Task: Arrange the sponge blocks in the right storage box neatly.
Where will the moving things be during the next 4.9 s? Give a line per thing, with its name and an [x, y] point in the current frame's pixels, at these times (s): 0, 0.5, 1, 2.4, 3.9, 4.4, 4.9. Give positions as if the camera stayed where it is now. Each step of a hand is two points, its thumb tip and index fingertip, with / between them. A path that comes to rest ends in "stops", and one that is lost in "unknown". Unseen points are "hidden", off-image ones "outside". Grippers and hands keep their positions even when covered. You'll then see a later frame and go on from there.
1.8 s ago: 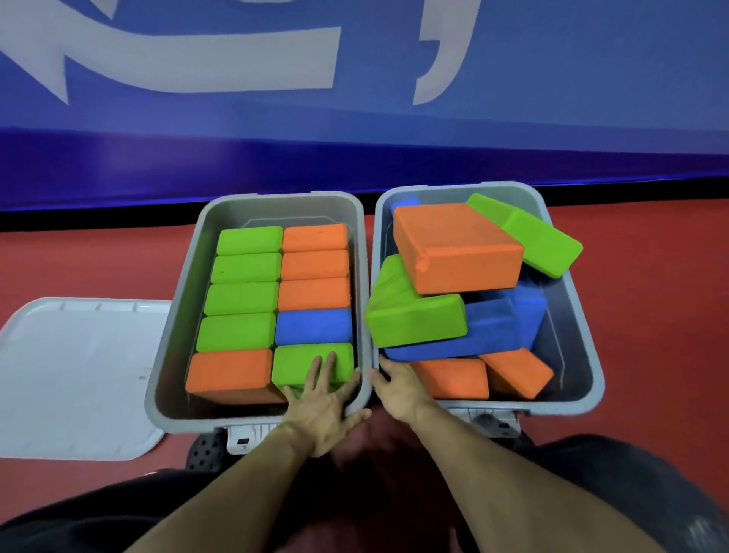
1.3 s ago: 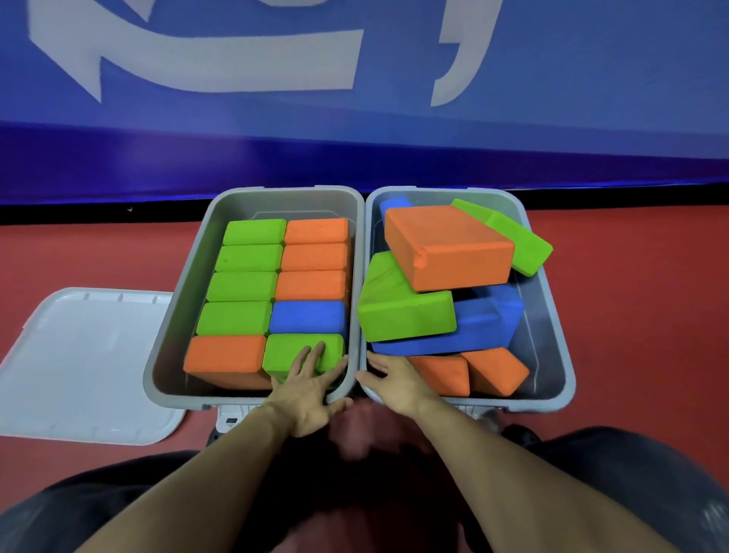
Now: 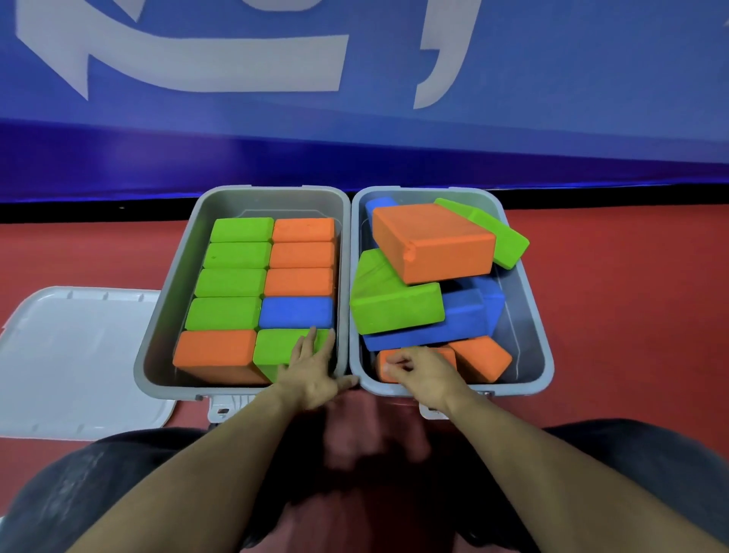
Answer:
orange sponge block: [433, 242] [433, 242] [423, 226] [330, 236] [371, 251] stops
green sponge block: [392, 299] [392, 299] [392, 299] [428, 195] [452, 206] stops
left hand: [358, 376]/[333, 328] [386, 284]/[342, 292] [404, 223]/[398, 245] [304, 248]/[292, 251] [397, 360]/[373, 346] [418, 361]/[397, 337] [412, 368]/[400, 340]
right hand: [379, 368]/[385, 368] [440, 256]/[468, 285] [442, 225]/[461, 242] [455, 206]/[474, 216] [457, 327]/[476, 326] [463, 325]/[471, 331] [453, 356]/[472, 332]

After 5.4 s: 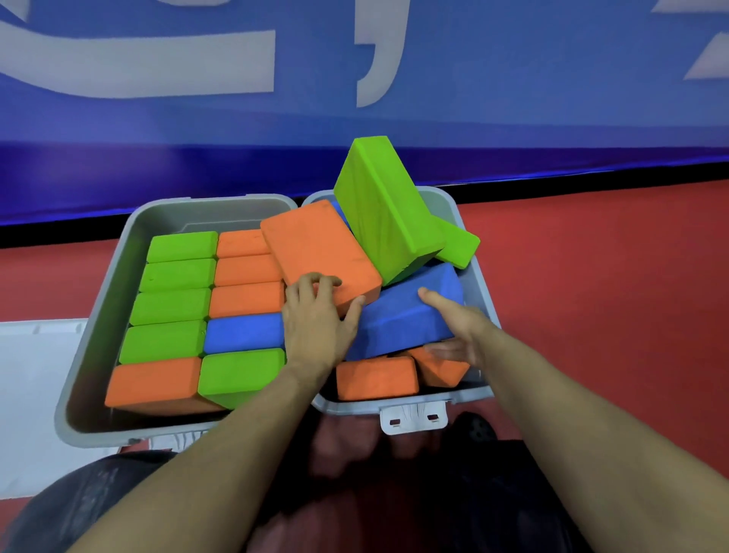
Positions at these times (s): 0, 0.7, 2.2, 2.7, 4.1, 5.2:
green sponge block: [387, 210] [387, 210] [353, 272] [370, 253] stops
blue sponge block: [404, 311] [455, 316] [358, 209] [393, 206] stops
orange sponge block: [441, 365] [441, 365] [441, 365] [425, 348] [420, 339] [429, 342]
left hand: [356, 300]/[336, 291] [372, 297]/[344, 305] [341, 232]/[335, 233] [388, 383]/[376, 350] [366, 352]/[358, 341] [370, 322]/[335, 323]
right hand: [417, 292]/[435, 313] [504, 264]/[522, 306] [423, 239]/[417, 268] [407, 353]/[417, 315] [403, 362]/[418, 312] [410, 359]/[428, 321]

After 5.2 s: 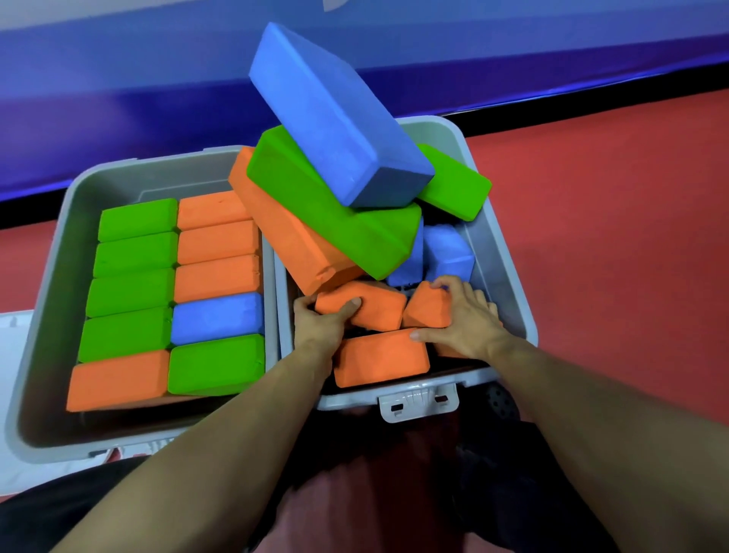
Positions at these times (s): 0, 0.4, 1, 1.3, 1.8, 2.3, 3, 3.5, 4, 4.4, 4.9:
orange sponge block: [382, 357] [382, 357] [378, 351] [375, 346] [359, 344] [361, 348] [363, 343] [362, 343] [355, 345] stops
orange sponge block: [434, 312] [433, 314] [433, 315] [432, 311] [435, 317] [433, 308] [438, 325] stops
orange sponge block: [362, 304] [359, 306] [347, 302] stops
left hand: [360, 295]/[321, 297] [355, 315]/[322, 321] [387, 375]/[349, 333] [379, 374]/[357, 324] [357, 364]/[344, 314] [357, 370]/[344, 319] [362, 366]/[344, 323] [361, 367]/[346, 315] [352, 316]/[337, 289] [325, 320]/[325, 272] [323, 317]/[325, 265]
right hand: [411, 337]/[431, 288] [410, 329]/[429, 284] [402, 324]/[424, 280] [403, 319]/[423, 278] [419, 322]/[427, 277] [421, 320]/[414, 270] [421, 351]/[405, 300] [419, 354]/[405, 303] [386, 293]/[397, 275] [351, 305]/[374, 271] [354, 301]/[373, 274]

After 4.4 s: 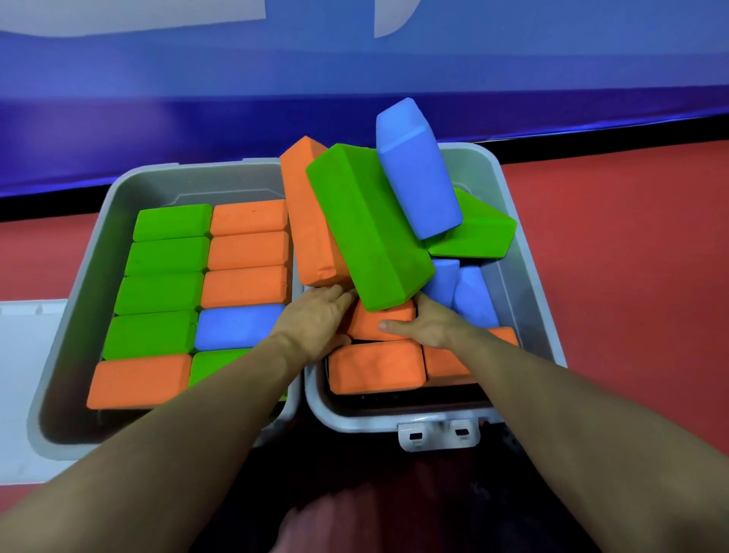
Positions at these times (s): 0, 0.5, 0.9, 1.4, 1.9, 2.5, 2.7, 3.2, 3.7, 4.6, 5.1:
orange sponge block: [374, 320] [375, 318] [377, 313] [376, 320] [377, 321] [378, 320] [379, 321] [380, 322] [391, 326] stops
left hand: [348, 339]/[353, 290] [347, 335]/[352, 283] [351, 327]/[351, 281] [353, 334]/[359, 290] [368, 323]/[357, 289] [370, 324]/[358, 298] [370, 325]/[359, 299] [375, 334]/[358, 300] [423, 327]/[369, 292] [419, 347]/[379, 296] [408, 309]/[371, 289]
right hand: [376, 327]/[400, 293] [380, 323]/[398, 296] [396, 319]/[394, 294] [396, 324]/[393, 304] [388, 321]/[397, 310] [392, 316]/[400, 316] [388, 319]/[400, 323] [421, 314]/[433, 307] [451, 296]/[462, 279] [408, 279]/[449, 261] [426, 285]/[454, 274]

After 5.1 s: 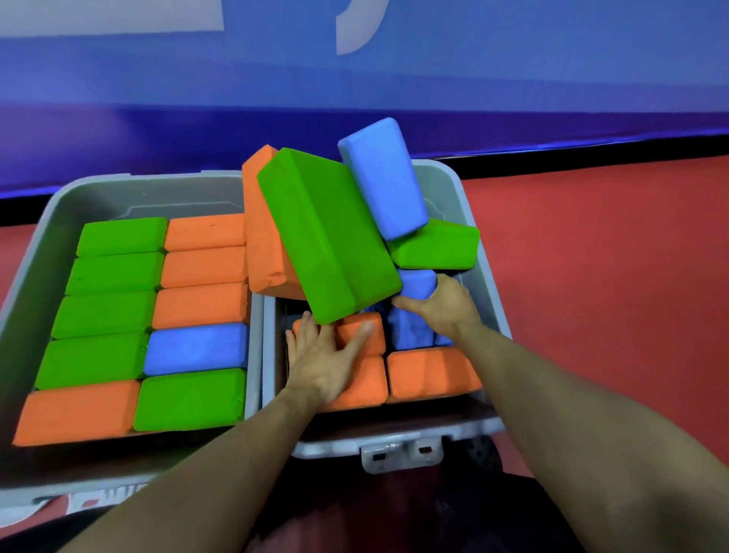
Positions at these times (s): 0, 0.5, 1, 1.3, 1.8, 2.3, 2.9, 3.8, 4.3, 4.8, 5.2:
green sponge block: [328, 234] [328, 234] [336, 261] [335, 258] [334, 251] [336, 253] [335, 250] [334, 250] [330, 249] [327, 238] [327, 238]
blue sponge block: [412, 308] [464, 316] [616, 191] [480, 160] [446, 152] [452, 171] stops
blue sponge block: [444, 337] [444, 337] [444, 337] [444, 337] [444, 337] [427, 313] [424, 310] [421, 320] [427, 324] [435, 326] [439, 329]
left hand: [371, 328]/[336, 305] [370, 306]/[342, 327] [366, 306]/[346, 342] [352, 275]/[337, 293] [362, 268]/[340, 295] [377, 302]/[351, 324] [373, 298]/[346, 318] [376, 305]/[350, 314] [369, 306]/[341, 309] [415, 362]/[384, 309] [403, 363]/[384, 318]
right hand: [391, 301]/[420, 289] [461, 278]/[482, 278] [582, 140]/[621, 156] [461, 157]/[508, 141] [448, 184]/[483, 157] [408, 332]/[451, 310] [404, 349]/[438, 289] [417, 291]/[445, 292] [436, 285]/[463, 294] [453, 287]/[458, 301] [459, 287]/[458, 304]

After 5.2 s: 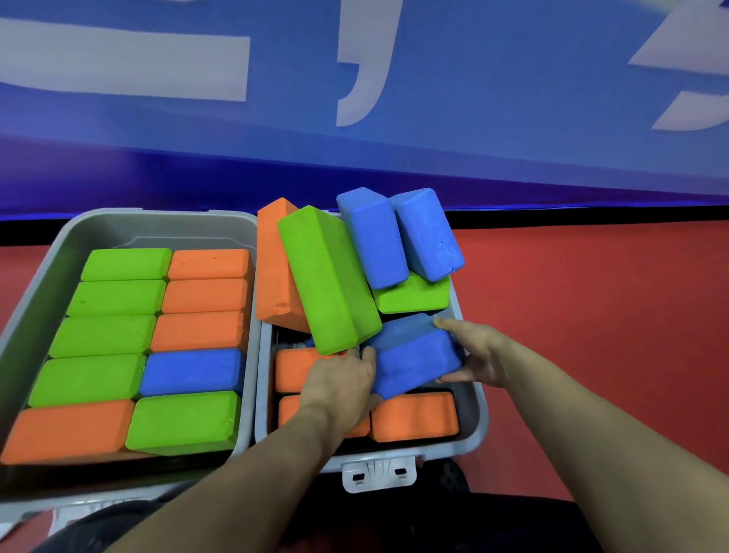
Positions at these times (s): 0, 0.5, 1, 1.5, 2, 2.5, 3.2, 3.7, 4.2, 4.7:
blue sponge block: [415, 356] [412, 355] [417, 344] [417, 344] [409, 344] [407, 341] [405, 362] [397, 364] [399, 360] [397, 355]
orange sponge block: [325, 417] [325, 417] [325, 417] [325, 417] [325, 417] [325, 417] [325, 417] [325, 417] [326, 403] [326, 400]
orange sponge block: [415, 416] [415, 416] [415, 416] [415, 416] [415, 416] [415, 416] [415, 416] [415, 416] [409, 399] [408, 396]
orange sponge block: [301, 369] [301, 369] [301, 369] [301, 369] [331, 367] [330, 368] [336, 371] [335, 365] stops
left hand: [384, 386]/[368, 346] [398, 382]/[374, 340] [403, 353]/[369, 339] [387, 346]/[382, 347] [330, 390]/[317, 351] [321, 388]/[319, 335] [331, 385]/[329, 342] [338, 399]/[330, 342] [338, 395]/[332, 342] [338, 393]/[328, 338]
right hand: [431, 323]/[430, 337] [435, 324]/[433, 343] [423, 332]/[435, 328] [423, 328]/[432, 301] [400, 362]/[401, 309] [405, 355]/[405, 303] [401, 381]/[398, 331] [383, 390]/[380, 335] [382, 408]/[372, 336] [382, 403]/[377, 330]

